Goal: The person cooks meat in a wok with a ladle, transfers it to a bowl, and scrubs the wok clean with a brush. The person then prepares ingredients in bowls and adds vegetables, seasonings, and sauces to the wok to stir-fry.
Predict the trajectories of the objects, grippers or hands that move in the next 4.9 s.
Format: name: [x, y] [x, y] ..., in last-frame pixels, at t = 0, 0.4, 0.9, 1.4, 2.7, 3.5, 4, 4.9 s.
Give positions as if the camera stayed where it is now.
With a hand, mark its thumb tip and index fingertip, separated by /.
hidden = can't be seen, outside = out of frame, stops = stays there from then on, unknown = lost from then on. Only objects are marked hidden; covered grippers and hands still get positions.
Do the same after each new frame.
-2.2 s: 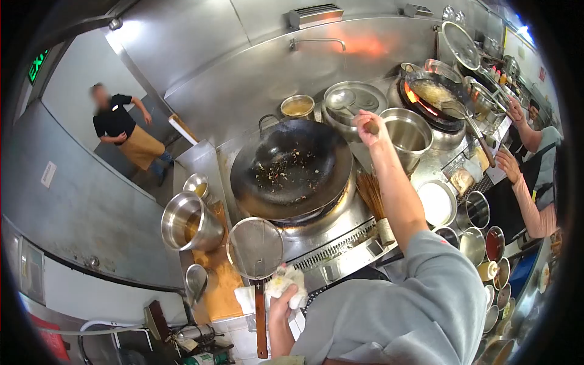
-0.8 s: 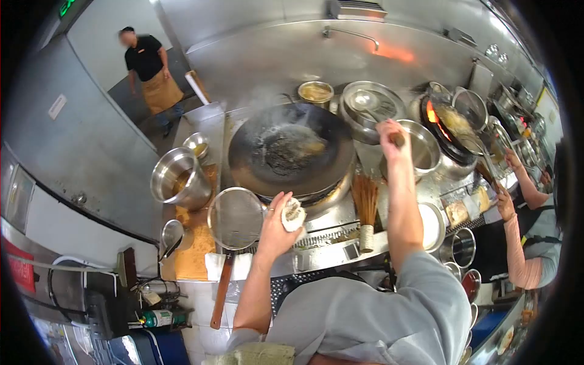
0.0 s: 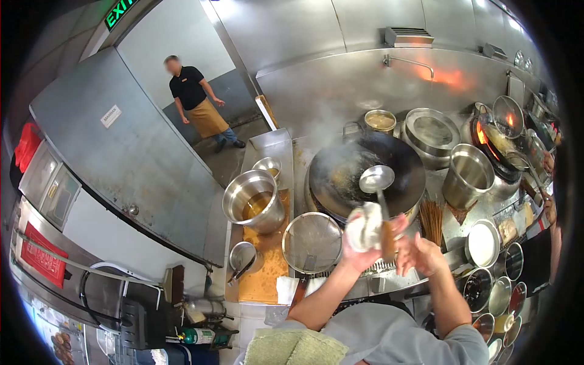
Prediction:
steel ladle with wooden handle: [381, 199] [331, 201] [365, 215] [356, 208] [335, 188] [341, 192] [273, 192] [245, 197]
bamboo wok brush: [432, 224] [433, 229] [410, 162] [385, 177] [433, 142] [425, 107] [396, 131] [390, 190]
crumpled white cloth: [364, 228] [339, 253] [343, 239] [333, 228] [316, 249] [327, 267] [270, 260] [250, 244]
left hand: [360, 216]/[384, 214] [348, 246]/[349, 242] [335, 232]/[360, 229] [330, 229]/[349, 228] [313, 255]/[316, 238] [335, 270]/[334, 257] [277, 261]/[280, 248] [256, 247]/[248, 235]
right hand: [416, 232]/[401, 240] [433, 262]/[443, 243] [439, 205]/[438, 177] [415, 181]/[405, 172] [457, 178]/[455, 155] [444, 152]/[440, 130] [431, 158]/[424, 131] [423, 192]/[410, 176]

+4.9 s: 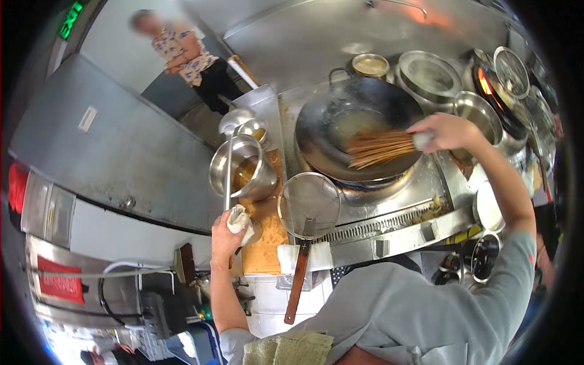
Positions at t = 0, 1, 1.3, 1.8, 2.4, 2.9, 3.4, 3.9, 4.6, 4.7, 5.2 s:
large black wok: [360, 130] [360, 130] [360, 130] [360, 130] [369, 127] [371, 136] [331, 117] [340, 112] [343, 109] stops
bamboo wok brush: [388, 146] [387, 111] [381, 112] [392, 75] [468, 205] [495, 256] [504, 189] [445, 106] [453, 162] [437, 133] [451, 177]
crumpled white cloth: [240, 222] [271, 237] [311, 231] [378, 190] [363, 177] [351, 189] [338, 201] stops
left hand: [246, 224]/[236, 212] [275, 235]/[260, 209] [300, 220]/[315, 206] [367, 175]/[381, 178] [368, 166]/[374, 168] [383, 188]/[384, 186] [345, 195]/[337, 189] [349, 204]/[339, 193] stops
right hand: [427, 151]/[410, 131] [405, 125]/[397, 119] [394, 123]/[390, 119] [379, 99]/[377, 96] [421, 194]/[422, 171] [446, 232]/[453, 210] [447, 211]/[455, 190] [423, 153]/[421, 117] [442, 173]/[430, 143] [425, 168]/[417, 136] [454, 169]/[441, 146]

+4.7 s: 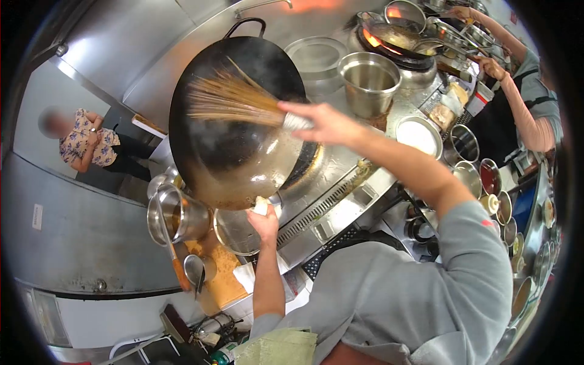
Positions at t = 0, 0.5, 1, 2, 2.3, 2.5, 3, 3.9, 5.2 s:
bamboo wok brush: [246, 104] [311, 132] [359, 155] stops
crumpled white cloth: [262, 206] [261, 208] [263, 206] [378, 228] [372, 217] [369, 212] [377, 253] [409, 249] hidden
left hand: [267, 204]/[253, 197] [269, 204]/[254, 198] [265, 200]/[256, 192] [381, 230]/[381, 213] [372, 222]/[376, 197] [369, 219]/[375, 201] [386, 261]/[386, 255] [413, 253]/[413, 247] unknown
right hand: [309, 140]/[289, 116] [348, 126]/[326, 113] [387, 167]/[373, 149] [415, 283]/[422, 270] [409, 341]/[417, 335] outside/[429, 363] outside outside outside

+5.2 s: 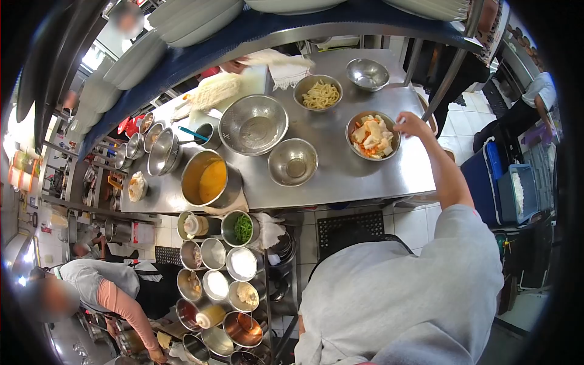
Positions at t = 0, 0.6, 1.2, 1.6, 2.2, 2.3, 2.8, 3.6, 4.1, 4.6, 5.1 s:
crumpled white cloth: hidden hidden hidden hidden hidden [317, 330] [354, 321] outside [422, 355] outside outside
bundle of dry white noodles: hidden [321, 92] [317, 95] [311, 102] [320, 122] [313, 118] stops
right hand: [395, 126]/[396, 123] [362, 100]/[361, 97] [325, 92]/[333, 92] [318, 103]/[327, 106] [337, 114]/[346, 117] [337, 106]/[346, 108] [293, 294]/[292, 293] outside unknown

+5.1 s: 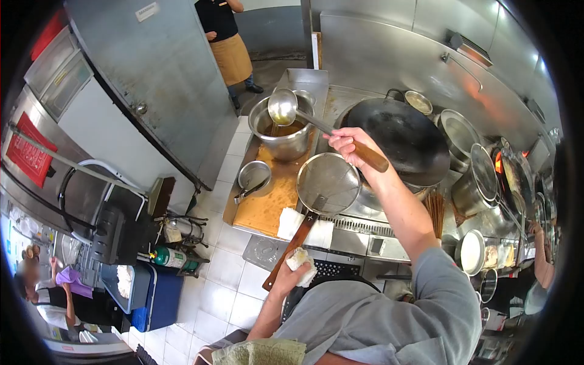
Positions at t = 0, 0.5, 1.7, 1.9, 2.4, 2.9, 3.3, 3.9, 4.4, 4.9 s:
steel ladle with wooden handle: [315, 122] [388, 123] [421, 173] stops
crumpled white cloth: [301, 266] [329, 254] [409, 204] [407, 207] stops
left hand: [309, 264]/[304, 252] [337, 254]/[332, 239] [409, 210]/[416, 185] [406, 212]/[416, 184] [406, 209]/[411, 179] stops
right hand: [336, 130]/[330, 135] [420, 144]/[399, 139] [465, 232]/[463, 224] [496, 320]/[498, 313] outside outside outside outside outside outside

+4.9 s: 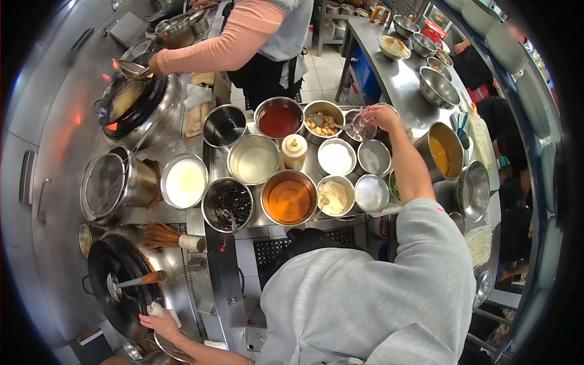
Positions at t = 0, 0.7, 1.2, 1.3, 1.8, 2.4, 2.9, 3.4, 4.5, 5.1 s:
crumpled white cloth: [160, 312] [157, 317] [156, 318] [156, 317] [198, 325] hidden hidden hidden hidden hidden
steel bowl of cabbage and carrots: [455, 301] [455, 301] [455, 301] [455, 301] [455, 301] [455, 301] [455, 301] [455, 301] [448, 318] [447, 317]
handful of chopped onion: [362, 121] [108, 253] [120, 292] [126, 294] [126, 294] hidden hidden hidden hidden hidden
left hand: [163, 311]/[138, 315] [164, 317]/[139, 320] [165, 318]/[137, 318] [165, 318]/[137, 317] [200, 306]/[195, 303] [225, 267]/[215, 257] [241, 244]/[222, 231] [293, 256]/[290, 245] [431, 312]/[428, 311] [431, 312]/[428, 311]
right hand: [364, 114]/[362, 111] [100, 259]/[97, 257] [117, 290]/[103, 283] [120, 295]/[110, 288] [207, 261]/[199, 250] [389, 233]/[383, 221] [397, 317]/[398, 311] [444, 316]/[441, 314] [452, 313]/[457, 305] [448, 315]/[451, 307]

